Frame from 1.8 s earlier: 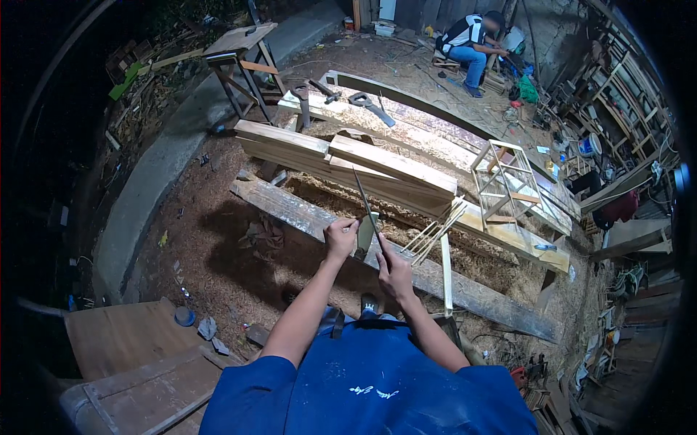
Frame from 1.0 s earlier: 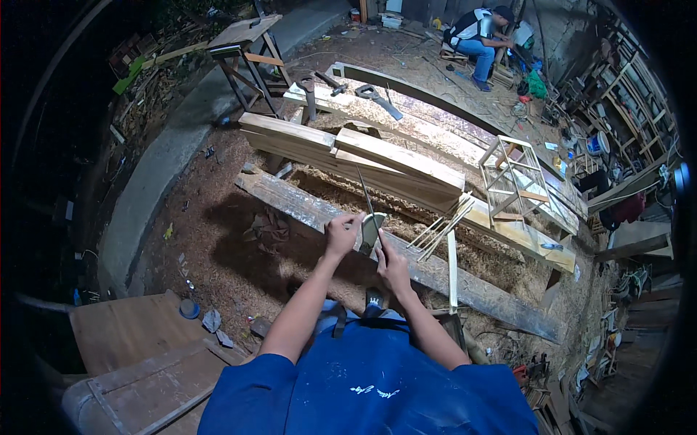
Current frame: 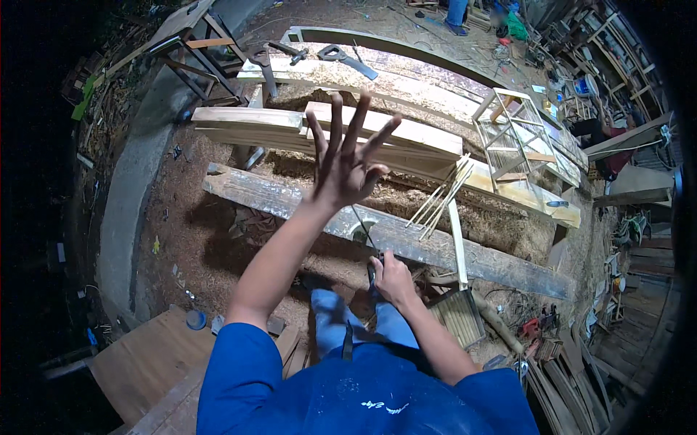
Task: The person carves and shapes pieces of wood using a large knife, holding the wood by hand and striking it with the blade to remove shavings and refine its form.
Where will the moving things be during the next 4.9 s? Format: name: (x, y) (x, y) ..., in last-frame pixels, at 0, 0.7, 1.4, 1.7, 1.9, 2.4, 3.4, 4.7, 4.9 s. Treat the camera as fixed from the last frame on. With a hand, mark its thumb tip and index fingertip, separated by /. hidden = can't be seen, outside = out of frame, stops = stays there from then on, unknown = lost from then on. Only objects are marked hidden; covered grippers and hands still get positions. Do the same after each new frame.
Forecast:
large knife with black handle: (367, 234) (364, 242) (347, 211) (344, 212) (346, 214) (340, 208) (362, 217) (349, 228) (353, 229)
pale bamboo slat: (362, 232) (358, 239) (354, 228) (357, 225) (352, 233) (351, 232) (357, 209) (292, 199) (294, 203)
left hand: (385, 168)/(394, 122) (376, 185)/(379, 164) (375, 228)/(378, 215) (366, 237)/(370, 229) (355, 228)/(357, 216) (368, 227)/(361, 214) (285, 223)/(311, 196) (260, 191)/(263, 176) (278, 214)/(282, 211)
right hand: (372, 257)/(384, 258) (369, 261)/(379, 262) (364, 257)/(374, 255) (360, 255)/(370, 254) (357, 249)/(370, 253) (356, 256)/(369, 257) (366, 243)/(366, 226) (359, 252)/(359, 237) (361, 254)/(361, 238)

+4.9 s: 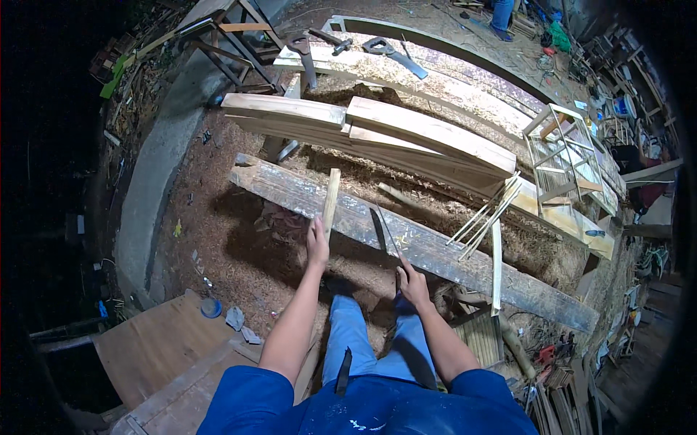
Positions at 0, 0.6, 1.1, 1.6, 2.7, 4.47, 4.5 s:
large knife with black handle: (393, 241) (400, 245) (377, 253) (361, 267) (381, 271) (460, 202) (469, 195)
pale bamboo slat: (330, 204) (337, 232) (366, 273) (366, 273) (373, 272) (368, 222) (373, 218)
left hand: (313, 218)/(318, 214) (335, 239)/(316, 223) (317, 281)/(311, 277) (307, 294)/(305, 291) (361, 265)/(363, 258) (312, 248)/(312, 244) (315, 245)/(316, 241)
right hand: (398, 270)/(401, 252) (408, 277)/(411, 267) (392, 285)/(395, 280) (375, 290)/(383, 285) (389, 289)/(395, 286) (407, 232)/(414, 231) (414, 226)/(421, 226)

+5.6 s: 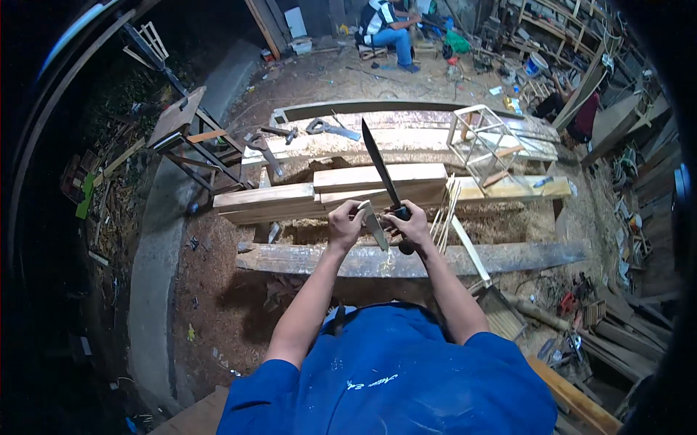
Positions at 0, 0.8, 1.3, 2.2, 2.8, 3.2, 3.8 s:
large knife with black handle: (386, 179) (400, 263) (403, 260) (379, 271) (363, 268) (377, 267) (377, 261)
pale bamboo slat: (374, 225) (367, 251) (367, 251) (364, 259) (368, 257) (378, 258) (380, 254)
left hand: (362, 209)/(359, 204) (355, 244)/(352, 239) (350, 238)/(352, 244) (342, 250)/(354, 263) (322, 260)/(340, 266) (328, 259)/(340, 269) (334, 249)/(345, 259)
right hand: (384, 215)/(390, 211) (408, 279)/(409, 283) (410, 277)/(407, 278) (382, 294)/(385, 296) (369, 300)/(373, 295) (375, 295)/(380, 294) (374, 286)/(378, 292)

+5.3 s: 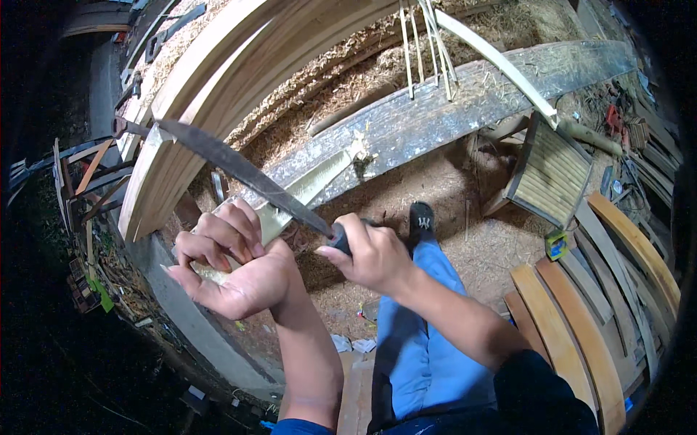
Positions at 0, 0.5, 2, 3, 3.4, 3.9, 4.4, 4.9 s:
large knife with black handle: (267, 190) (300, 174) (330, 175) (298, 186) (300, 184) (371, 150) (365, 182) (370, 151)
pale bamboo slat: (290, 202) (292, 202) (307, 198) (330, 192) (328, 189) (322, 195) (313, 197) (310, 195)
left hand: (164, 266)/(220, 260) (166, 266)/(217, 265) (165, 283)/(213, 242) (171, 273)/(245, 266) (172, 270)/(243, 267) (171, 264)/(231, 269) (166, 274)/(223, 276) (161, 262)/(209, 270)
right hand: (331, 237)/(355, 224) (338, 233)/(359, 225) (359, 229)/(379, 227) (350, 250)/(369, 241) (352, 245)/(370, 241) (370, 201)/(383, 215) (366, 212)/(381, 215) (376, 204)/(390, 214)

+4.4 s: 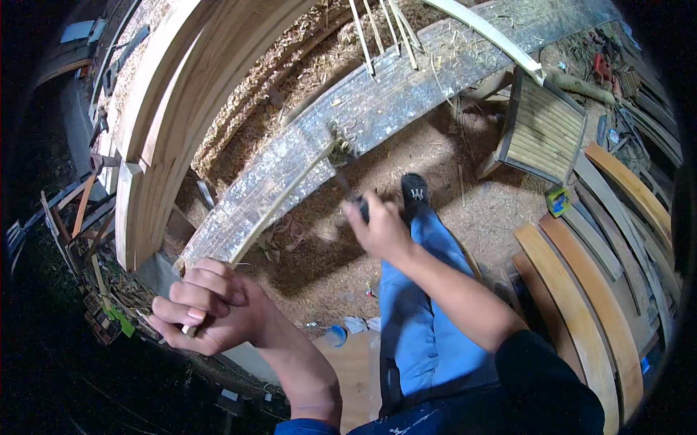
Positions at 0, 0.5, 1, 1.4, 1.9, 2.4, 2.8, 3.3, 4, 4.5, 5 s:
large knife with black handle: (337, 174) (337, 139) (324, 157) (297, 186) (303, 178) (318, 149) (337, 152) (325, 140) (274, 161) (338, 149) (240, 176)
pale bamboo slat: (268, 216) (266, 213) (254, 217) (250, 217) (242, 217) (234, 222) (224, 222) (219, 229) (218, 228) (224, 223) (237, 215)
left hand: (151, 322)/(196, 315) (144, 313)/(185, 310) (140, 307)/(177, 287) (134, 300)/(177, 288) (137, 289)/(174, 283) (134, 282)/(175, 274) (126, 262)/(176, 254) (129, 266)/(178, 258) (123, 273)/(170, 262) (126, 273)/(172, 262) (133, 286)/(187, 264)
right hand: (342, 207)/(360, 204) (353, 195)/(370, 201) (336, 204)/(351, 217) (323, 224)/(338, 228) (316, 215)/(342, 217) (348, 215)/(354, 210) (354, 206)/(360, 205) (356, 209)/(360, 206) (336, 217)/(342, 211) (351, 205)/(355, 202) (313, 250)/(325, 247)

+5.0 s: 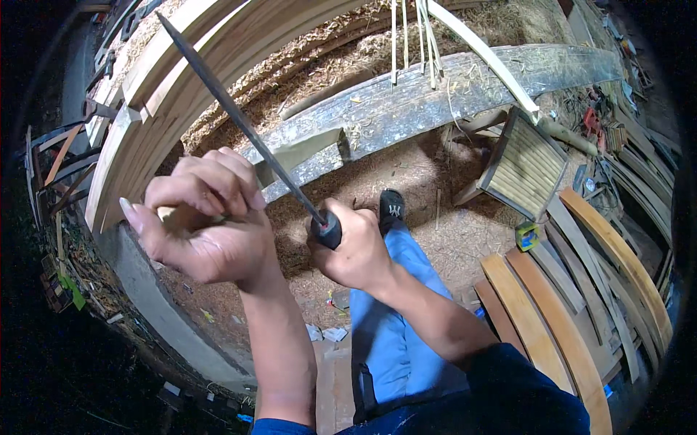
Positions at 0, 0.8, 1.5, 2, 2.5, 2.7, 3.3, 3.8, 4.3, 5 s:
large knife with black handle: (256, 141) (333, 132) (347, 142) (414, 133) (445, 107) (459, 113) (558, 35) (490, 14) (430, 138) (250, 185)
pale bamboo slat: (285, 161) (272, 170) (276, 171) (268, 190) (302, 201) (308, 199) (353, 107) (310, 110) (233, 161) (256, 203)
left hand: (124, 217)/(205, 205) (123, 217)/(195, 218) (130, 231)/(200, 235) (136, 233)/(163, 250) (155, 223)/(172, 246) (159, 213)/(175, 233) (279, 144)/(271, 118) (300, 119)/(299, 96) (219, 170)/(142, 159) (195, 236)/(168, 226)
right hand: (314, 234)/(328, 232) (349, 203)/(353, 201) (355, 206)/(361, 207) (391, 197)/(398, 209) (411, 176)/(409, 169) (418, 181)/(422, 177) (474, 89)/(474, 93) (428, 95)/(425, 92) (411, 215)/(415, 219) (327, 267)/(338, 261)

